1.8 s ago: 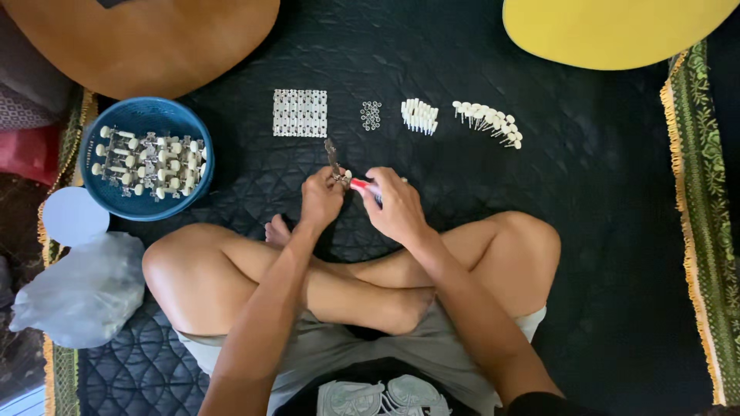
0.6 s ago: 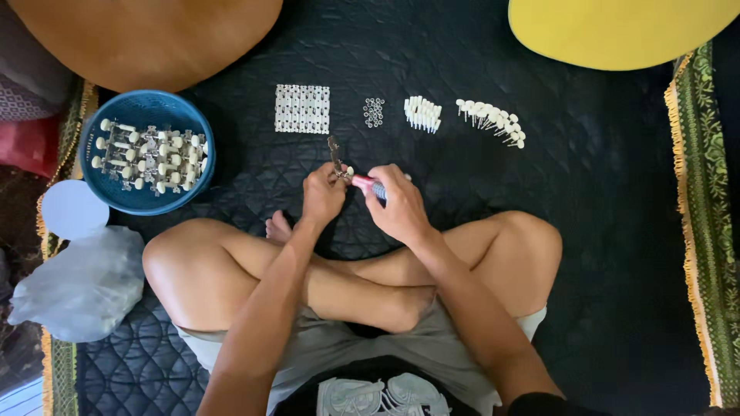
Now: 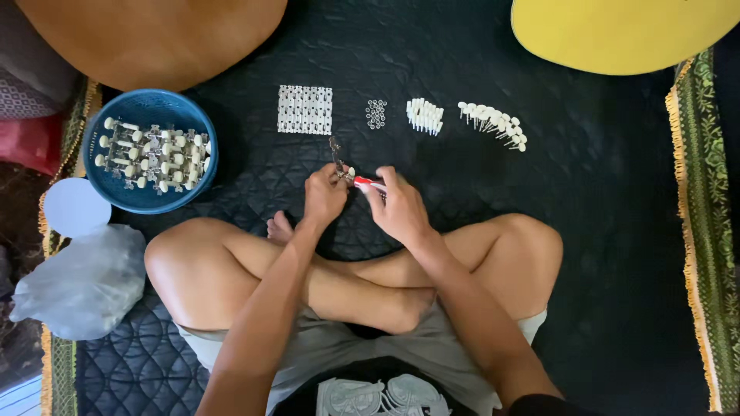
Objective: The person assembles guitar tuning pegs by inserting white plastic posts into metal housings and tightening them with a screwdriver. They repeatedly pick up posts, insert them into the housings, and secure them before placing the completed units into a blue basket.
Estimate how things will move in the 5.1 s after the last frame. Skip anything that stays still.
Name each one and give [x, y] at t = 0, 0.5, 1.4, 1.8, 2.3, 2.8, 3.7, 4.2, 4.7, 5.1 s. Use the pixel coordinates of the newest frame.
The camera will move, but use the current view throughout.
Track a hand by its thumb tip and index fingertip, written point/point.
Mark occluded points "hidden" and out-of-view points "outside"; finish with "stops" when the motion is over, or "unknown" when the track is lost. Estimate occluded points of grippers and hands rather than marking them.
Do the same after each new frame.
flag-patterned screwdriver: [368, 184] [371, 184] [370, 186] [370, 185] [368, 185] [370, 185] [367, 187] [368, 188] [377, 205] hidden
metal tuner mounting plate: [336, 156] [340, 156] [340, 157] [340, 157] [339, 157] [340, 157] [340, 158] [339, 158] [341, 156] [359, 166]
left hand: [344, 178]/[348, 169] [345, 179]/[350, 170] [343, 179]/[350, 171] [345, 179]/[351, 171] [343, 180]/[349, 172] [343, 181]/[350, 172] [344, 180]/[349, 172] [344, 179]/[350, 171] [357, 179]/[358, 172] [363, 197]/[368, 189]
right hand: [369, 190]/[376, 175] [368, 187]/[375, 174] [358, 196]/[370, 174] [364, 194]/[372, 172] [365, 186]/[377, 175] [368, 191]/[374, 179] [374, 197]/[366, 189] [376, 198]/[367, 191] [380, 210]/[388, 205] [374, 196]/[358, 190]

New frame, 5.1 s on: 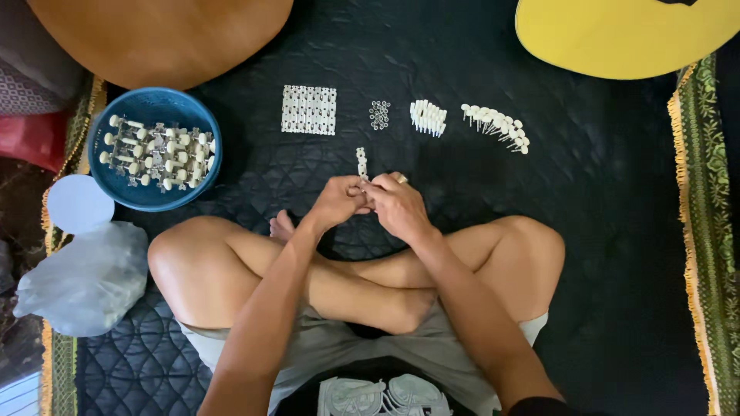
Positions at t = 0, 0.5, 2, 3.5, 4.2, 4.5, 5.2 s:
metal tuner mounting plate: [362, 166] [368, 171] [353, 161] [353, 162] [345, 155] stops
white plastic string post: hidden hidden hidden hidden [451, 131] [444, 120] [410, 123]
left hand: [365, 197]/[371, 190] [370, 208]/[375, 199] [364, 188]/[363, 180] [373, 191]/[372, 179] [364, 183]/[364, 173] stops
right hand: [377, 197]/[361, 190] [375, 200]/[367, 196] [384, 138]/[385, 137] [366, 172]/[367, 174] [450, 131]/[452, 125] [440, 126]/[440, 117] [407, 126]/[415, 127]

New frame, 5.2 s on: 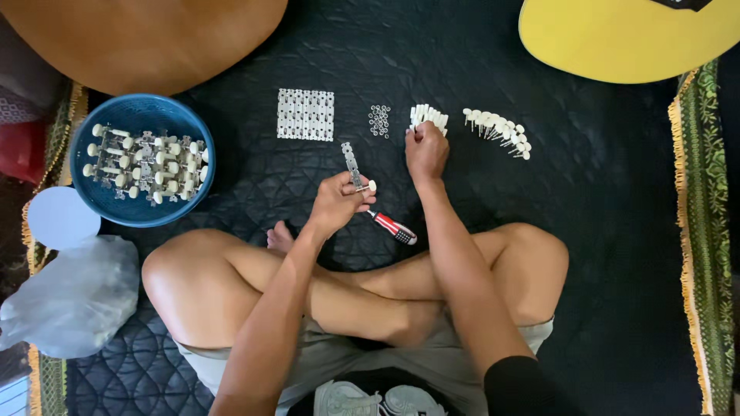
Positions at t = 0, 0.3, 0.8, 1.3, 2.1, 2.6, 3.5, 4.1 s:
metal tuner mounting plate: [350, 164] [350, 165] [349, 163] [363, 179] [357, 173] [358, 174] [346, 158] [347, 116]
tuning key with white knob: [370, 186] [370, 187] [369, 186] [435, 170] [527, 149] [536, 138] hidden hidden
left hand: [369, 193]/[369, 183] [367, 195]/[368, 184] [366, 196]/[368, 183] [381, 212]/[384, 193] [376, 205]/[375, 190] [375, 206]/[375, 192] [348, 184]/[351, 172] [315, 180]/[303, 152]
right hand: [410, 132]/[417, 133] [408, 133]/[418, 133] [384, 172]/[381, 169] [385, 200]/[381, 203] [536, 146]/[528, 146] [531, 141]/[529, 141] [345, 185]/[344, 182] [343, 142]/[347, 145]

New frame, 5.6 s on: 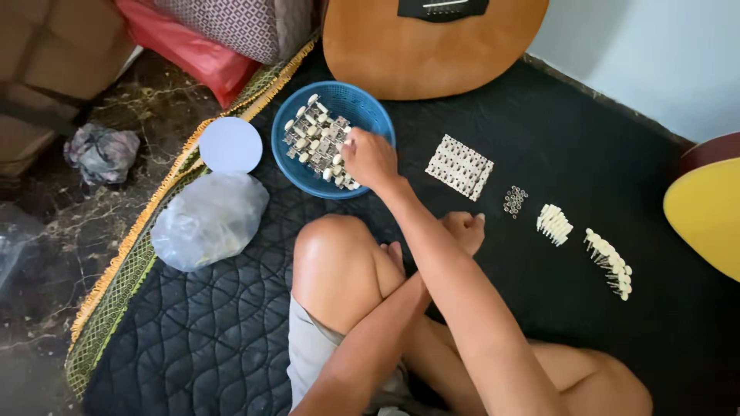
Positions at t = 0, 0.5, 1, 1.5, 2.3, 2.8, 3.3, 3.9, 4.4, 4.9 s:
flag-patterned screwdriver: [479, 291] [479, 291] [479, 291] [479, 291] [500, 269] [483, 268] [479, 267] [454, 265] [456, 265] [480, 261]
three-peg guitar tuner assembly: [347, 148] [347, 156] [487, 234] [498, 279] [481, 250] [489, 257] [490, 258] [481, 256] [471, 255] [479, 257]
left hand: [482, 222]/[476, 236] [484, 220]/[480, 232] [472, 214]/[474, 216] [516, 283]/[524, 263] [482, 246]/[494, 236] [487, 258]/[503, 250] [487, 259]/[505, 251] [475, 254]/[497, 256] [465, 253]/[481, 253] [476, 254]/[488, 247]
right hand: [345, 147]/[349, 143] [343, 139]/[344, 140] [518, 228]/[513, 225] [513, 268]/[511, 263] [530, 296]/[526, 285] [515, 289]/[511, 278] [509, 286]/[503, 278] [486, 278]/[475, 272] [477, 284]/[484, 270] [509, 287]/[513, 284]

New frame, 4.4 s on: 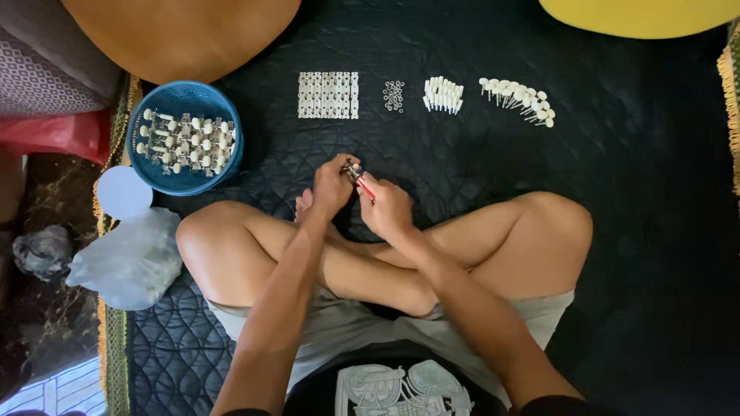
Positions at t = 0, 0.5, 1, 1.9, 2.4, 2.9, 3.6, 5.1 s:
flag-patterned screwdriver: [364, 186] [377, 170] [384, 168] [388, 165] [388, 166] [384, 169] [387, 165] [391, 163]
three-peg guitar tuner assembly: [350, 170] [360, 167] [356, 162] [349, 154] stops
left hand: [345, 171]/[358, 162] [355, 166]/[363, 153] [355, 164]/[361, 150] [356, 157]/[358, 144] [355, 154]/[357, 141] [355, 153]/[358, 138] [352, 152]/[356, 138] [358, 158]/[361, 142]
right hand: [360, 192]/[363, 176] [379, 179]/[384, 174] [378, 170]/[383, 164] [383, 174]/[387, 158] [381, 168]/[392, 160] [393, 158]/[389, 165] [381, 171]/[385, 155] [384, 165]/[395, 156]

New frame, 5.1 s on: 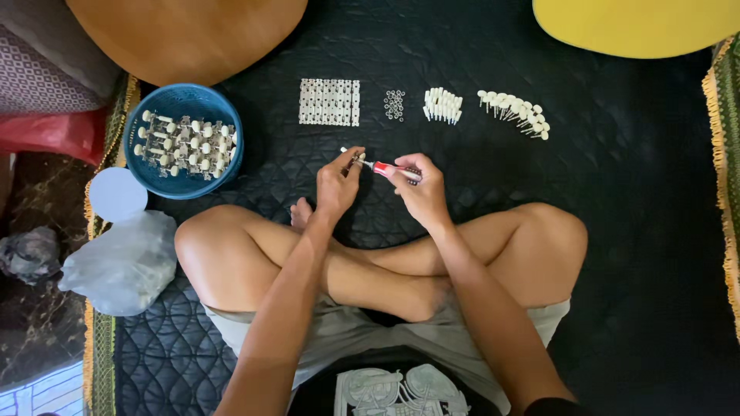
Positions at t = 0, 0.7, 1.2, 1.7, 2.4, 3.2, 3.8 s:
right hand: [386, 172]/[397, 163] [389, 180]/[388, 168] [401, 174]/[391, 185] [395, 167]/[391, 187] [389, 180]/[387, 169] [388, 183]/[381, 173] [390, 184]/[381, 178]

